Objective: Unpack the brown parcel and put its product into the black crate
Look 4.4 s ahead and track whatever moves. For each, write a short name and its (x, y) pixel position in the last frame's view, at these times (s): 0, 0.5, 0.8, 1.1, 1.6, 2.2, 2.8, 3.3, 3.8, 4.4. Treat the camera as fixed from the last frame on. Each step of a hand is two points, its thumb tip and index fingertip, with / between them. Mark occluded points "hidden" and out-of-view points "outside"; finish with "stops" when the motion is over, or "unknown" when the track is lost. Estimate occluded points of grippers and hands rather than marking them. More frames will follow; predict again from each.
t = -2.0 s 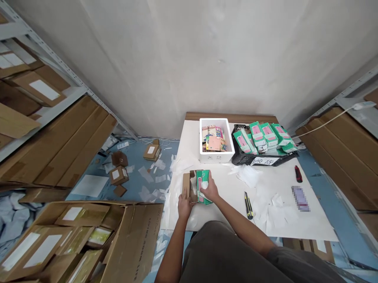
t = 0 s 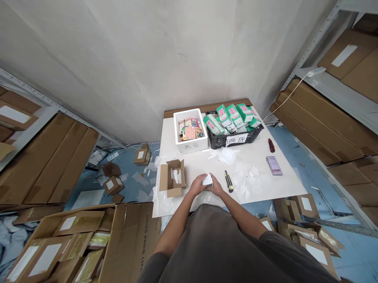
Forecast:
pink bottle with silver lid: hidden hidden hidden hidden (204, 182) (203, 181) (203, 180) (207, 172) (210, 161) (209, 155)
left hand: (206, 186)/(208, 175) (202, 175)/(200, 166) (206, 180)/(208, 174) (201, 179)/(204, 175) (203, 188)/(202, 173) (204, 188)/(203, 175) (206, 187)/(204, 176) (207, 184)/(203, 173) (212, 170)/(203, 155) (210, 157)/(200, 138)
right hand: (207, 188)/(209, 174) (207, 189)/(207, 175) (205, 186)/(210, 172) (202, 185)/(208, 170) (210, 181)/(207, 170) (204, 185)/(206, 179) (203, 186)/(204, 179) (210, 171)/(213, 166) (208, 156)/(215, 152) (209, 165)/(212, 142)

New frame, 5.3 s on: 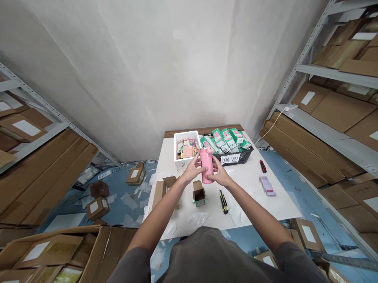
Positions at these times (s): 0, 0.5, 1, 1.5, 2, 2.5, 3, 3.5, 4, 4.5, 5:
green product box: (199, 196) (199, 196) (199, 196) (199, 196) (199, 196) (199, 192) (198, 193) (199, 195) (200, 196) (199, 190) (195, 183)
pink bottle with silver lid: (207, 166) (206, 167) (206, 169) (203, 178) (199, 187) (200, 190) hidden hidden hidden hidden hidden
left hand: (208, 169)/(200, 150) (210, 173)/(201, 152) (209, 172)/(201, 156) (204, 172)/(199, 160) (198, 185)/(194, 173) (203, 194)/(200, 182) (196, 193)/(194, 189) (198, 203)/(199, 194) (198, 206)/(199, 196) (199, 199)/(194, 189) (196, 192)/(191, 183)
right hand: (206, 177)/(211, 155) (206, 180)/(211, 157) (204, 182)/(211, 158) (202, 189)/(208, 167) (204, 197)/(206, 182) (206, 194)/(206, 197) (203, 196)/(204, 195) (204, 199)/(203, 193) (206, 202)/(202, 197) (203, 198)/(202, 187) (199, 190)/(200, 179)

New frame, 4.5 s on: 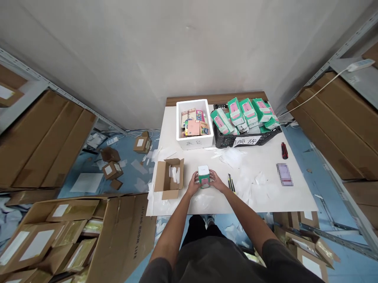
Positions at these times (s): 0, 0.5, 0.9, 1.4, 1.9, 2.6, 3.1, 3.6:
green product box: (204, 177) (200, 170) (208, 142) (263, 120) (262, 120) (258, 126) stops
left hand: (204, 184)/(199, 172) (201, 179)/(196, 166) (206, 156)/(200, 136) (250, 130)/(253, 116) (249, 129)/(254, 122) (235, 134)/(237, 122) (161, 185)/(162, 176) (166, 195)/(169, 193)
right hand: (208, 183)/(208, 170) (204, 177)/(206, 163) (212, 154)/(217, 135) (254, 130)/(261, 122) (259, 131)/(259, 131) (248, 140)/(251, 130) (173, 178)/(172, 168) (180, 193)/(178, 192)

